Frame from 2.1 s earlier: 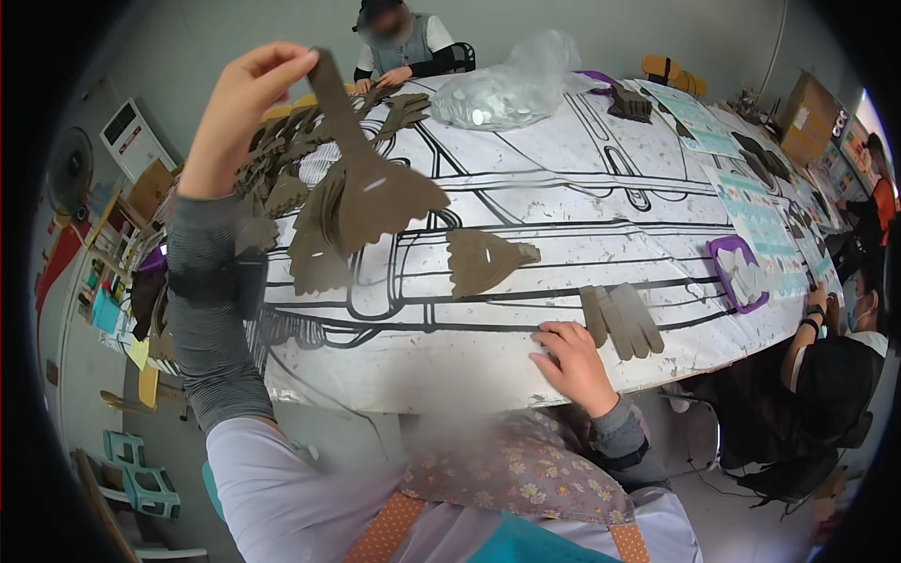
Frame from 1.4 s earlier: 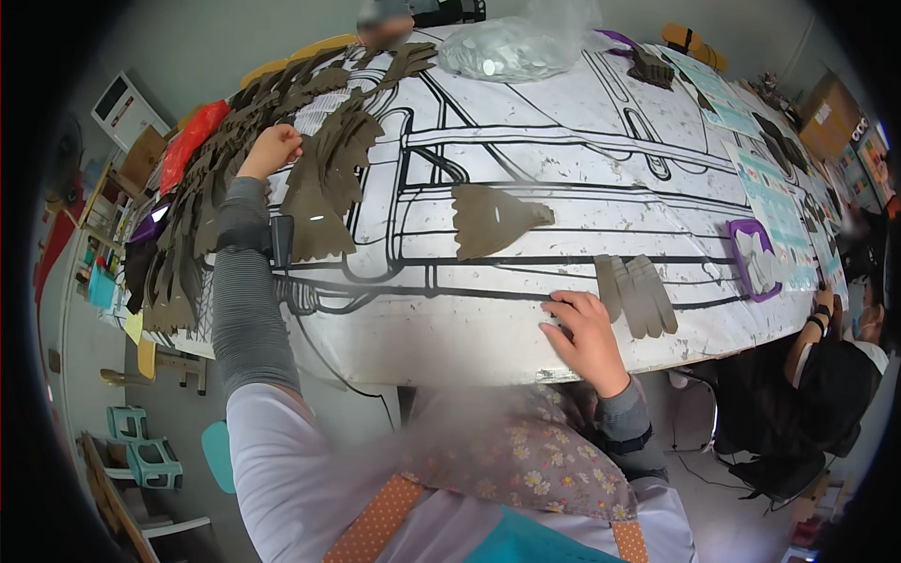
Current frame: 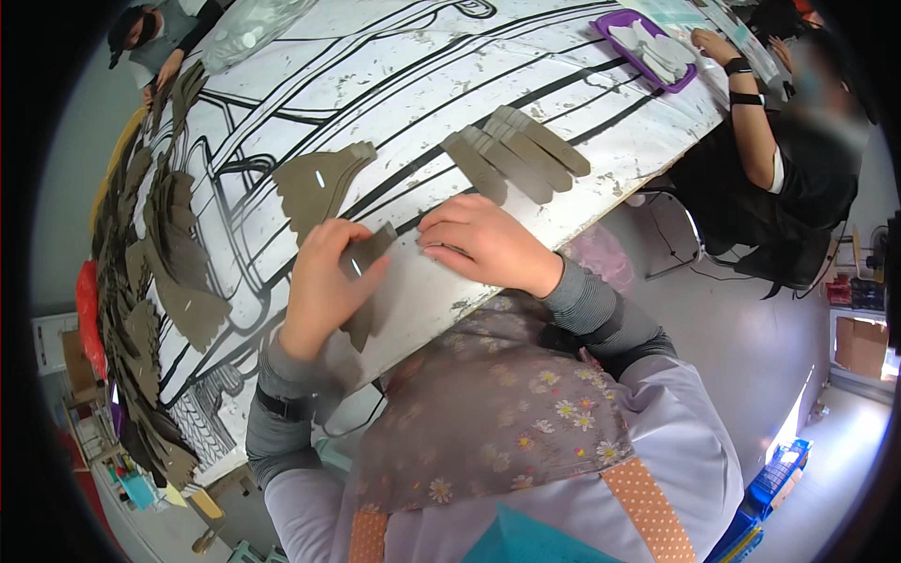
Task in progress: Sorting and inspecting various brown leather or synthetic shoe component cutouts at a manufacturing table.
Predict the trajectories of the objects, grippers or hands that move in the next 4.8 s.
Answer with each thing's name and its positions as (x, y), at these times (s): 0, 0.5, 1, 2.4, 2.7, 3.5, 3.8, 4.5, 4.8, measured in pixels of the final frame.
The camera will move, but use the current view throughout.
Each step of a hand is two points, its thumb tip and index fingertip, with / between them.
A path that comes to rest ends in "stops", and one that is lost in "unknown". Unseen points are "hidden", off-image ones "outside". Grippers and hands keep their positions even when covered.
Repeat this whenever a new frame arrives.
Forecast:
brown fan-shaped cutout: (353, 270) (388, 288) (387, 288) (385, 288) (373, 284) stops
brown strap cutout: (476, 166) (476, 166) (464, 160) (464, 150) (469, 209) (458, 246) (454, 258) stops
left hand: (376, 262)/(364, 238) (414, 289)/(404, 259) (420, 291)/(406, 263) (420, 293)/(407, 263) (422, 294)/(415, 265) (419, 296)/(421, 274) stops
right hand: (434, 255)/(429, 245) (480, 184)/(484, 169) (472, 174)/(472, 154) (466, 156)/(476, 145) (468, 230)/(470, 209) unknown

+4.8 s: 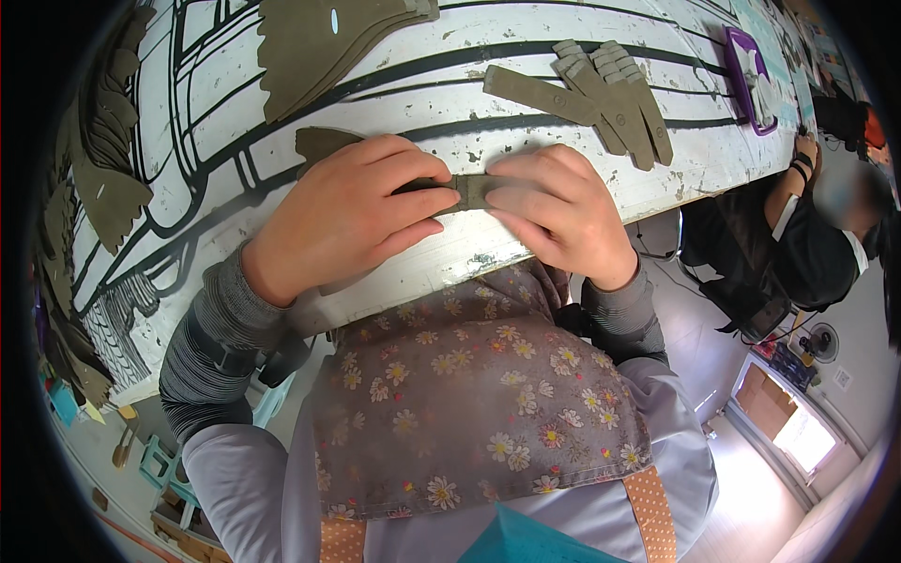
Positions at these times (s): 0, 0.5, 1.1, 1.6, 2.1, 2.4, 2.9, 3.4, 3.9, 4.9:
brown fan-shaped cutout: (377, 200) (377, 199) (376, 201) (379, 199) (387, 193) (382, 184) (424, 160) hidden hidden hidden
brown strap cutout: (493, 193) (493, 192) (495, 192) (496, 192) (497, 190) (507, 183) (539, 37) hidden hidden hidden
left hand: (426, 227)/(449, 198) (429, 228)/(452, 198) (425, 232)/(434, 198) (425, 227)/(428, 198) (425, 221)/(423, 188) (433, 216)/(435, 171) (409, 152)/(397, 121) (369, 95)/(365, 86) (244, 65)/(226, 35) unknown
right hand: (500, 214)/(498, 198) (500, 213)/(499, 198) (487, 244)/(475, 196) (486, 249)/(465, 204) (486, 250)/(469, 208) (541, 192)/(548, 157) (582, 8)/outside unknown

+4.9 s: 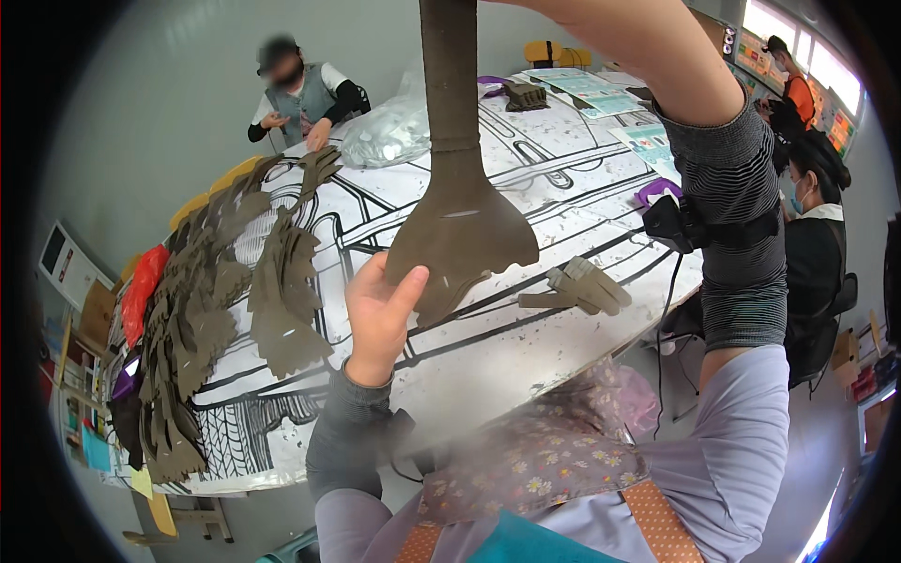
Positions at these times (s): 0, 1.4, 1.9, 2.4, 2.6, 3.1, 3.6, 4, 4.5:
brown fan-shaped cutout: (459, 234) (455, 265) (347, 351) (295, 345) stops
brown strap cutout: (450, 70) (445, 136) (402, 356) hidden hidden hidden hidden hidden hidden
brown fan-shaped cutout: (441, 287) (441, 287) (441, 287) (441, 287) (441, 287) (441, 287) (452, 333) (483, 373) (484, 376)
left hand: (420, 274)/(417, 253) (438, 206)/(431, 201) (319, 321)/(313, 316) (281, 286)/(273, 277) (394, 295)/(391, 276) (459, 288)/(449, 268) (464, 338)/(462, 315) (500, 378)/(499, 354) (500, 382)/(503, 356)
right hand: outside (459, 208)/(467, 204) (566, 325)/(557, 322) (555, 350)/(551, 347) (543, 363)/(541, 361) (541, 361)/(541, 359) (542, 361)/(543, 359) (584, 302)/(586, 297) (558, 301)/(560, 289)

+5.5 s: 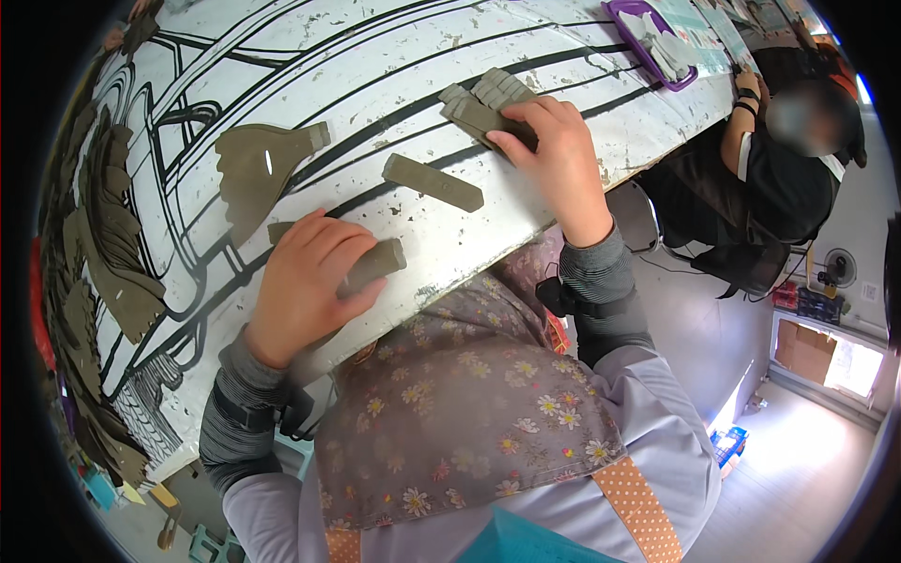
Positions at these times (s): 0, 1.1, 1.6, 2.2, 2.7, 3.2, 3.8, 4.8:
brown strap cutout: (486, 121) (447, 251) (429, 256) (428, 255) (429, 256) (429, 256) (430, 254) (437, 254)
left hand: (370, 279)/(371, 243) (376, 287)/(382, 265) (376, 287)/(382, 265) (376, 286)/(382, 265) (378, 287)/(390, 259) (378, 288)/(390, 263) (375, 286)/(391, 264) (386, 309)/(402, 251)
right hand: (499, 134)/(514, 119) (448, 282)/(458, 250) (440, 276)/(435, 261) (437, 271)/(435, 259) (437, 272)/(435, 259) (438, 276)/(430, 260) (439, 272)/(428, 266) (443, 270)/(425, 265)

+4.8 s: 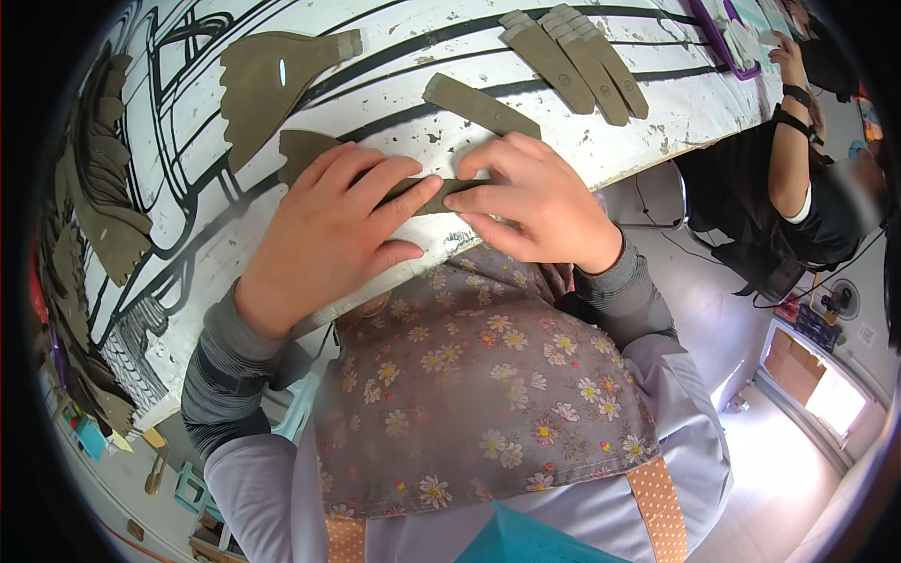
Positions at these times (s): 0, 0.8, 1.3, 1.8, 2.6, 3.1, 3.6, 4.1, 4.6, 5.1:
brown fan-shaped cutout: (359, 197) (329, 209) (416, 98) (329, 135) (94, 274) (86, 383) (81, 321) (85, 304) hidden (77, 368)
brown strap cutout: (476, 194) outside hidden hidden hidden hidden hidden hidden hidden hidden
left hand: (406, 252)/(434, 186) (324, 143)/(313, 130) outside outside unknown
right hand: (478, 214)/(458, 206) (521, 35)/outside outside outside (288, 152)/(287, 108) (306, 100)/(251, 66) (274, 157)/(259, 131) (291, 153)/(270, 134) (340, 210)/(323, 213) (399, 195)/(384, 197)

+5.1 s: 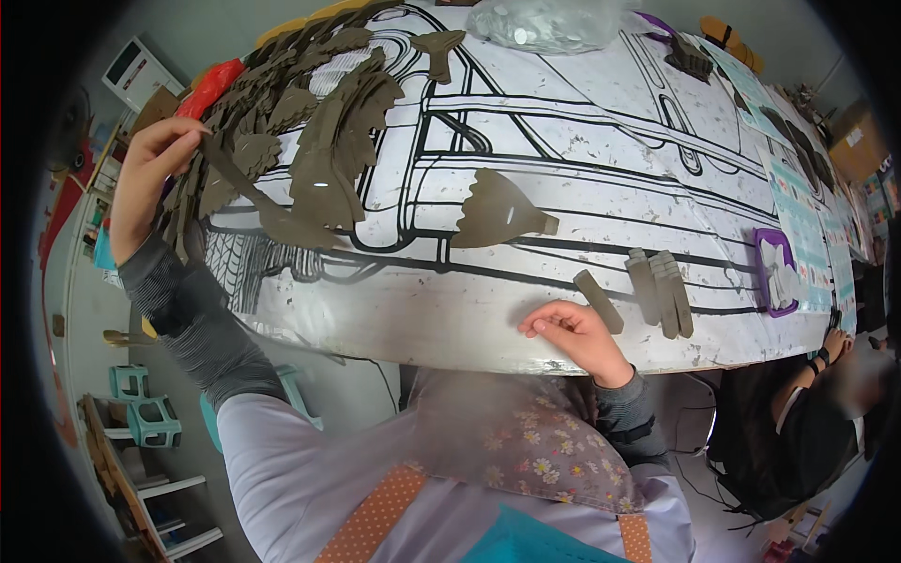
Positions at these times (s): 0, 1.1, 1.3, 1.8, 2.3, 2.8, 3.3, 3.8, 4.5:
brown strap cutout: (598, 301) (598, 301) (598, 301) (598, 301) (599, 298) (595, 302) (562, 314) (560, 310) hidden
brown fan-shaped cutout: (296, 227) (341, 208) stops
brown fan-shaped cutout: (500, 211) (500, 211) (500, 211) (507, 211) (486, 256) (491, 297) (482, 295) stops
left hand: (194, 137)/(203, 139) (346, 161)/(309, 138) (359, 157)/(320, 125) (521, 232)/(532, 204) (506, 273)/(515, 246) (505, 321)/(522, 300) (508, 321)/(525, 305) stops
right hand: (536, 326)/(525, 323) (530, 331)/(520, 327) (529, 330)/(518, 324) (542, 335)/(541, 328) (589, 307)/(605, 296) (584, 313)/(606, 307) (558, 334)/(558, 318) (557, 333)/(557, 313) unknown

